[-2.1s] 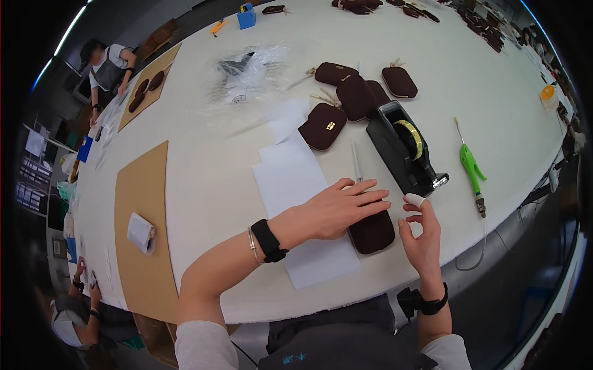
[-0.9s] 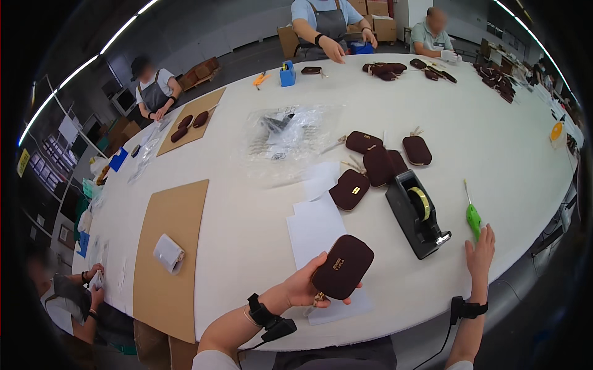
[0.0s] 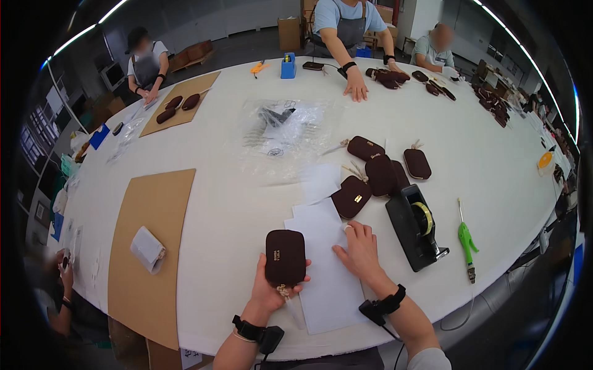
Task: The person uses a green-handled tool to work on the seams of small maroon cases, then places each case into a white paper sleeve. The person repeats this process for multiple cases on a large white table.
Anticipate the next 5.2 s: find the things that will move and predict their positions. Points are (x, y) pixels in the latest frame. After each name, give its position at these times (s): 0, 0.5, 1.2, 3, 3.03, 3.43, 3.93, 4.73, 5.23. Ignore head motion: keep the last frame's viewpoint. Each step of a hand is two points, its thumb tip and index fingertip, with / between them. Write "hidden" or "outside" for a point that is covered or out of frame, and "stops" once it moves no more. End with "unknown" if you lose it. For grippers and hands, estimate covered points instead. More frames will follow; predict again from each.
maroon zip case: (285, 257) (287, 258) (290, 264) (415, 343) (416, 345) (393, 335) (394, 336) hidden hidden
green air blow gun: (465, 241) (465, 241) (465, 241) outside outside outside outside outside (410, 349)
crumpled white tissue paper: (321, 181) (321, 181) (329, 164) hidden hidden hidden hidden hidden hidden
left hand: (259, 252)/(296, 249) (262, 252)/(297, 250) (261, 258)/(301, 257) (420, 331)/(420, 350) (418, 330)/(419, 348) (397, 321)/(398, 340) (397, 343)/(391, 329) (368, 353)/(371, 343) (371, 363)/(378, 352)
right hand: (338, 248)/(346, 230) (328, 218)/(334, 201) (337, 153)/(341, 152) outside outside outside outside outside (410, 360)/(416, 354)

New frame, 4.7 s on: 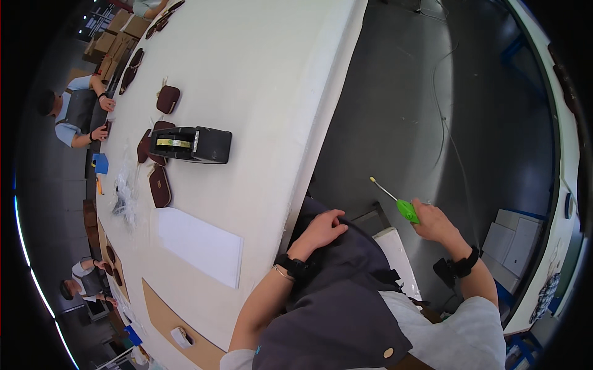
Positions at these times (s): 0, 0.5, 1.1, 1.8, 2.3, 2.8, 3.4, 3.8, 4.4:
maroon zip case: hidden hidden hidden (308, 179) (298, 188) (370, 144) (391, 148) (398, 146) (417, 163)
green air blow gun: (407, 211) (385, 173) (415, 183) (408, 182) (405, 183) (414, 183) (429, 187) (433, 200) (432, 158)
left hand: (345, 228)/(342, 214) (350, 238)/(348, 219) (386, 210)/(384, 200) (318, 185)/(304, 186) (304, 188)/(285, 185) (362, 140)/(374, 150) (394, 152)/(389, 153) (394, 165)/(388, 132) (401, 155)/(420, 165)
right hand: (416, 221)/(416, 209) (396, 187)/(397, 175) (422, 191)/(423, 182) (413, 179)/(415, 174) (407, 176)/(407, 170) (420, 174)/(420, 168) (434, 183)/(436, 178) (438, 198)/(439, 191) (423, 162)/(423, 157)

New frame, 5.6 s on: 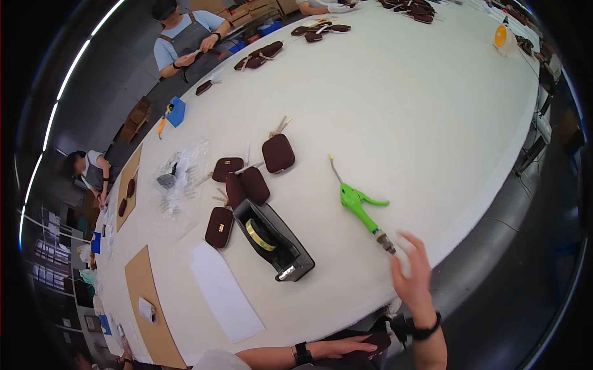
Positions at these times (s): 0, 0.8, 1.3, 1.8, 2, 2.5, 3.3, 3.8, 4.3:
maroon zip case: (372, 345) (372, 337) (374, 335) (278, 336) (253, 334) (223, 293) (219, 297) (222, 294) (216, 298)
white wrapping paper sheet: (225, 291) (225, 291) (225, 291) (225, 291) (225, 291) (225, 291) (211, 283) (224, 297) (227, 297)
left hand: (375, 347)/(384, 342) (361, 349)/(366, 337) (374, 348)/(384, 331) (277, 339)/(295, 320) (262, 339)/(261, 318) (194, 319)/(177, 309) (237, 307)/(215, 283) (231, 306)/(218, 293) (227, 304)/(221, 290)
right hand: (394, 258)/(400, 246) outside outside (383, 341)/(381, 334) (286, 350)/(287, 327) (251, 290)/(234, 288) (217, 269)/(214, 267) (254, 300)/(231, 298) (259, 304)/(246, 306)

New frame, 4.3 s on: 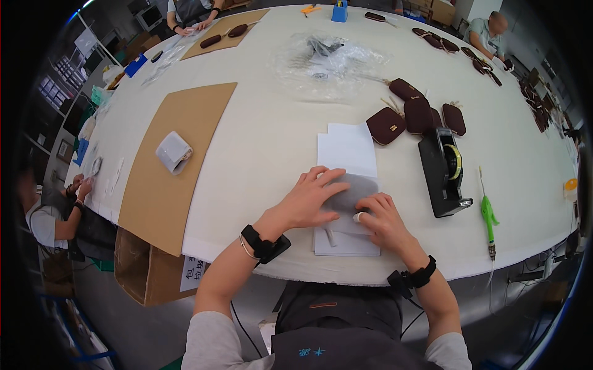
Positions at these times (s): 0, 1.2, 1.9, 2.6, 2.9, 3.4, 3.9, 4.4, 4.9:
left hand: (332, 207)/(346, 187) (316, 229)/(318, 227) (334, 216)/(336, 214) (334, 219)/(335, 218) (340, 216)/(339, 215) (343, 213)/(341, 212) (342, 213)/(344, 209) (323, 199)/(322, 180) (346, 236)/(353, 203)
right hand: (370, 225)/(362, 220) (351, 217)/(349, 214) (354, 217)/(349, 212) (359, 223)/(359, 218) (366, 221)/(364, 216) (363, 255)/(366, 242) (366, 218)/(366, 209) (367, 200)/(372, 191) (424, 191)/(429, 181)

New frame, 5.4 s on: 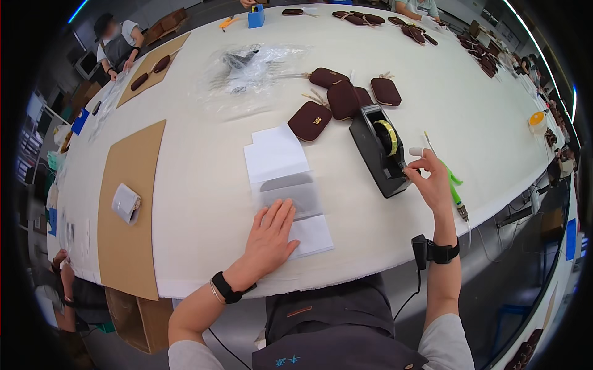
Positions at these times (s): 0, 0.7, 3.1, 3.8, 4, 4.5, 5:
maroon zip case: (288, 194) (288, 194) (126, 261) (126, 243) stops
white wrapping paper sheet: (288, 196) (286, 199) (126, 261) (126, 243) stops
left hand: (294, 242)/(292, 209) (299, 243)/(294, 210) (125, 256)/(116, 249) (248, 213)/(247, 209) (243, 218)/(234, 224) (273, 154)/(268, 157) (332, 73)/(332, 70)
right hand: (410, 170)/(413, 153) (406, 198)/(417, 184) (337, 217)/(344, 214) (383, 313)/(383, 309) (376, 286)/(375, 282) (374, 296)/(372, 293) (375, 302)/(375, 300)

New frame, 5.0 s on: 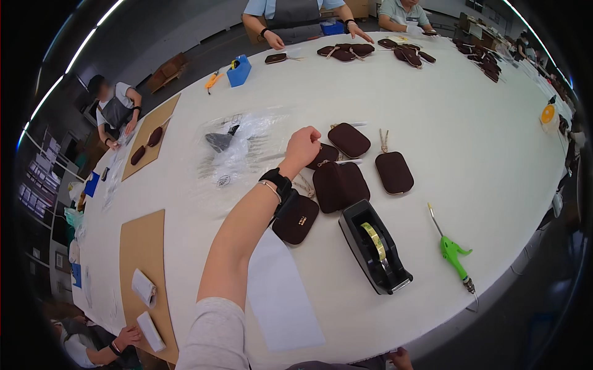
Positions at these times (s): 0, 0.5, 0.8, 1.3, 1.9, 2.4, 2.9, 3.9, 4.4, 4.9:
green air blow gun: (452, 254) (452, 254) (452, 254) (452, 254) (452, 254) (452, 254) (452, 254) outside outside outside
maroon zip case: (394, 173) (401, 156) (313, 82) (285, 67) stops
maroon zip case: (296, 220) (296, 220) (296, 220) (289, 209) (309, 76) stops
maroon zip case: (329, 188) (329, 188) (329, 188) (329, 188) (330, 191) (315, 207) (285, 198) outside (407, 352) (398, 348)
left hand: (320, 142)/(320, 137) (393, 174)/(397, 147) (313, 92)/(301, 86) (304, 197)/(296, 181) (329, 197)/(339, 170) (306, 212)/(308, 188) (283, 189)/(294, 181) (409, 356)/outside (404, 331)/(408, 348) (395, 329)/(400, 346)
right hand: (388, 353)/(389, 350) (387, 356)/(386, 356) (386, 356)/(386, 354) (387, 342)/(388, 341) (384, 349)/(384, 347) (397, 349)/(396, 346) (453, 335)/(453, 331) outside outside outside

